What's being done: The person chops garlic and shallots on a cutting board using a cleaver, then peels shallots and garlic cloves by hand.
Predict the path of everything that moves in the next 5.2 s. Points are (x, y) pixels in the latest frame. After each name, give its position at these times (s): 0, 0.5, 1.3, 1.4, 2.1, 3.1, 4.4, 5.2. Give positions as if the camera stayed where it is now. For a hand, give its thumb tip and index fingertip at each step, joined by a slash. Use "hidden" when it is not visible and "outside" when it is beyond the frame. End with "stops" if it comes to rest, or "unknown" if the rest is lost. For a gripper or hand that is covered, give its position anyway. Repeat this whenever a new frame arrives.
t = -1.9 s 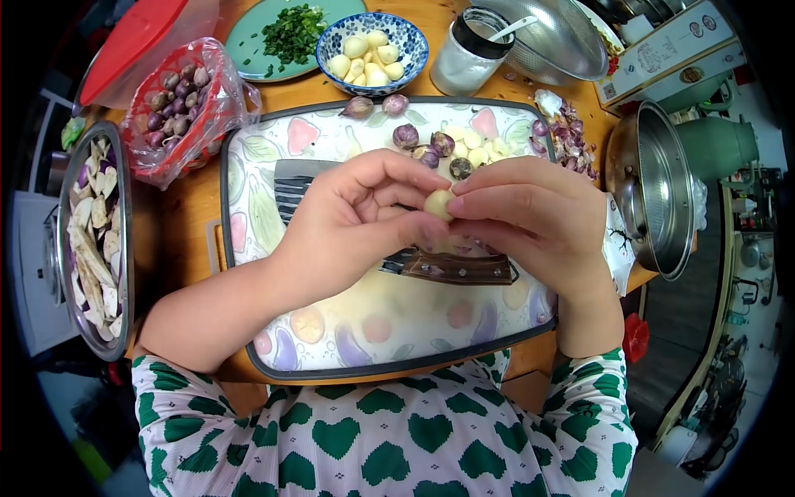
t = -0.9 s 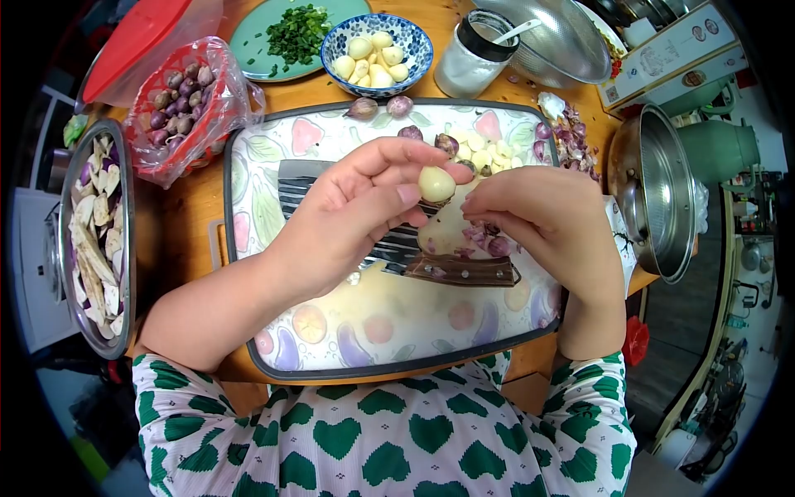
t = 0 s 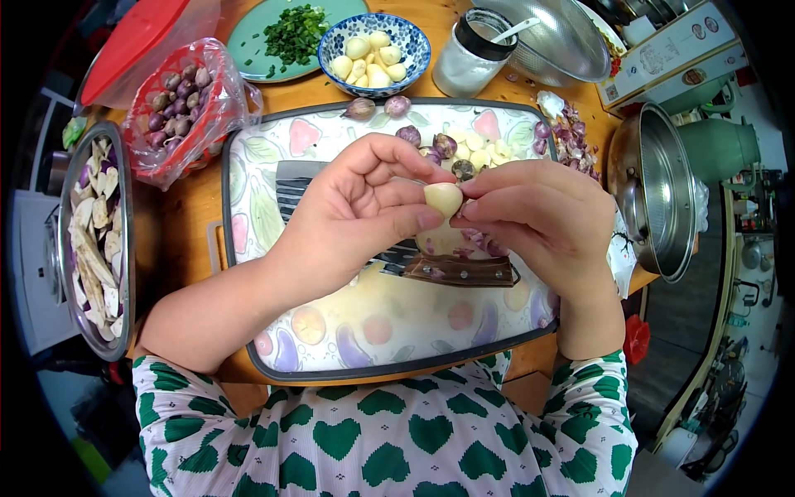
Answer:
peeled round garlic clove: (443, 199) (437, 206) (436, 199) (434, 198) (432, 202) (443, 184) (446, 198) (447, 215)
left hand: (420, 221)/(421, 169) (421, 234)/(423, 180) (422, 226)/(419, 181) (423, 223)/(422, 179) (416, 224)/(427, 181) (425, 209)/(433, 163) (424, 225)/(433, 180) (425, 244)/(434, 203)
right hand: (473, 224)/(477, 202) (460, 236)/(464, 227) (464, 229)/(468, 209) (465, 228)/(470, 208) (461, 223)/(452, 186) (492, 211)/(485, 182) (489, 226)/(486, 212) (477, 227)/(481, 213)

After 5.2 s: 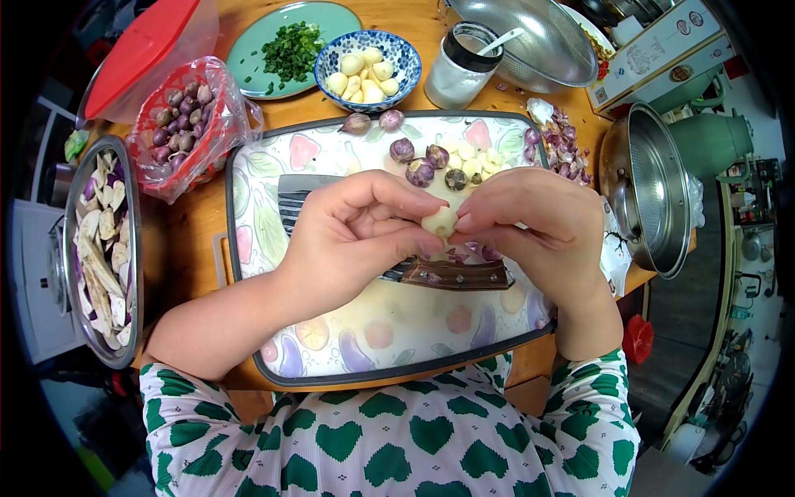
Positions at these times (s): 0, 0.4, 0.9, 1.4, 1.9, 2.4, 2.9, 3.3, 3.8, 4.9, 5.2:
peeled round garlic clove: (439, 221) (441, 218) (429, 199) (355, 143) hidden hidden hidden (368, 163) stops
round garlic clove: (420, 173) (420, 173) (420, 173) (420, 173) (412, 173) (440, 199) (456, 207) (452, 203) (460, 229) (491, 195) (482, 208)
left hand: (420, 249)/(426, 210) (419, 239)/(432, 204) (411, 219)/(416, 185) (353, 162)/(354, 134) (360, 177)/(378, 154) (427, 226)/(438, 172) (443, 216)/(446, 176) (441, 219)/(445, 188) (447, 249)/(464, 209) (439, 247)/(449, 233) (434, 253)/(428, 241)
right hand: (468, 232)/(470, 218) (467, 237)/(469, 221) (478, 241)/(496, 231) (475, 221)/(486, 212) (447, 202)/(420, 184) (457, 217)/(445, 193) (501, 208)/(492, 194) (489, 226)/(493, 208) (478, 250)/(458, 218) (500, 206)/(474, 174) (491, 224)/(470, 194)

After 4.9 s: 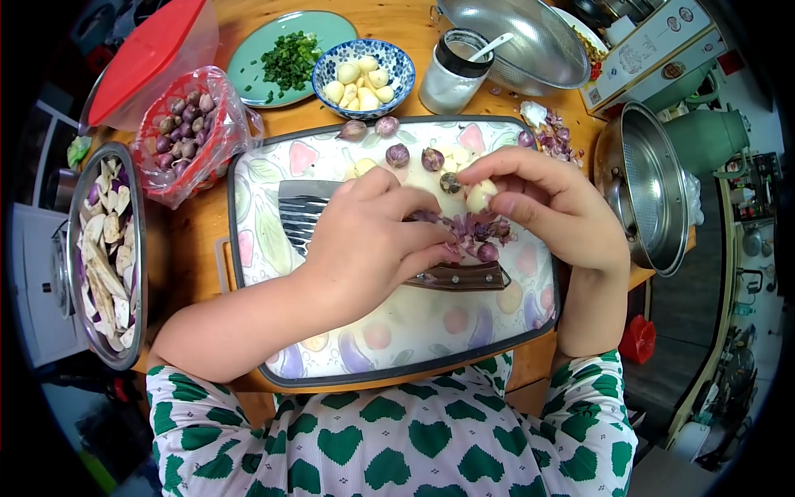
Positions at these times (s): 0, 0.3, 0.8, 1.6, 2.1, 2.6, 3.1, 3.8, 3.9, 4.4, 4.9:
peeled round garlic clove: (365, 168) (365, 168) (365, 168) (365, 168) (365, 168) (365, 168) (365, 168) (365, 168) (366, 171) (365, 66) (365, 66)
round garlic clove: (481, 195) (473, 207) (476, 216) (468, 207) (466, 211) (483, 230) (455, 176) (387, 91) stops
purple-skinned round garlic clove: (396, 155) (396, 155) (396, 155) (396, 155) (396, 155) (396, 155) (396, 155) (395, 156) (394, 156) (393, 156) (446, 187)
left hand: (434, 248)/(443, 234) (429, 253)/(423, 242) (443, 242)/(445, 233) (434, 254)/(440, 243) (444, 266)/(438, 235) (429, 253)/(431, 232) (436, 262)/(432, 251) (437, 282)/(453, 267) (438, 279)/(449, 267) (432, 259)/(449, 249) (452, 223)/(430, 193)
right hand: (490, 206)/(464, 175) (482, 224)/(461, 195) (483, 234)/(473, 198) (480, 223)/(463, 194) (488, 226)/(466, 192) (506, 228)/(467, 209) (459, 179)/(453, 155) (359, 166)/(358, 149) (367, 179)/(367, 162) (395, 158)/(388, 137) (455, 199)/(449, 152)

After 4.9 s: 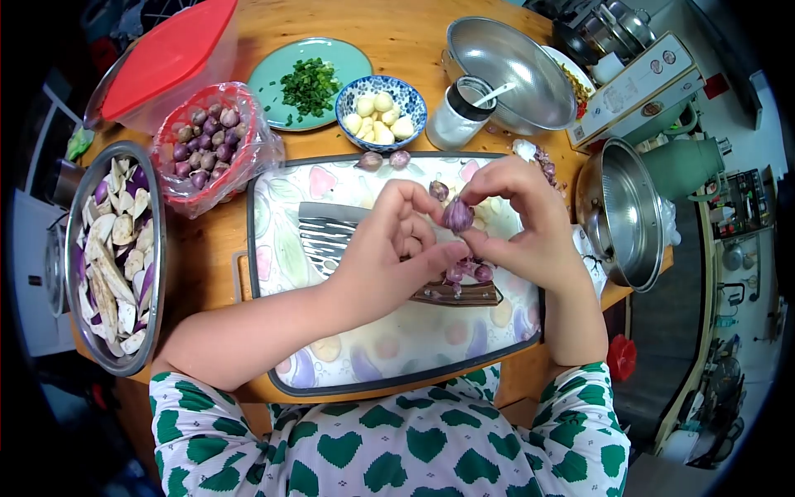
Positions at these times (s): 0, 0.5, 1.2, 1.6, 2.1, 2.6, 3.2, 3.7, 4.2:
purple-skinned round garlic clove: (457, 216) (441, 239) (447, 244) (451, 242) (450, 227) (439, 241) (443, 228) (439, 229) (443, 236)
left hand: (464, 246)/(446, 221) (444, 259)/(440, 222) (446, 259)/(440, 229) (447, 259)/(422, 221) (434, 245)/(443, 207) (444, 256)/(440, 215) (437, 241)/(432, 208) (435, 234)/(448, 211) (446, 257)/(446, 221)
right hand: (467, 227)/(467, 190) (457, 247)/(453, 223) (466, 253)/(467, 239) (468, 247)/(474, 233) (467, 242)/(475, 217) (459, 245)/(458, 227) (467, 247)/(472, 232) (456, 241)/(461, 208) (463, 246)/(467, 223)

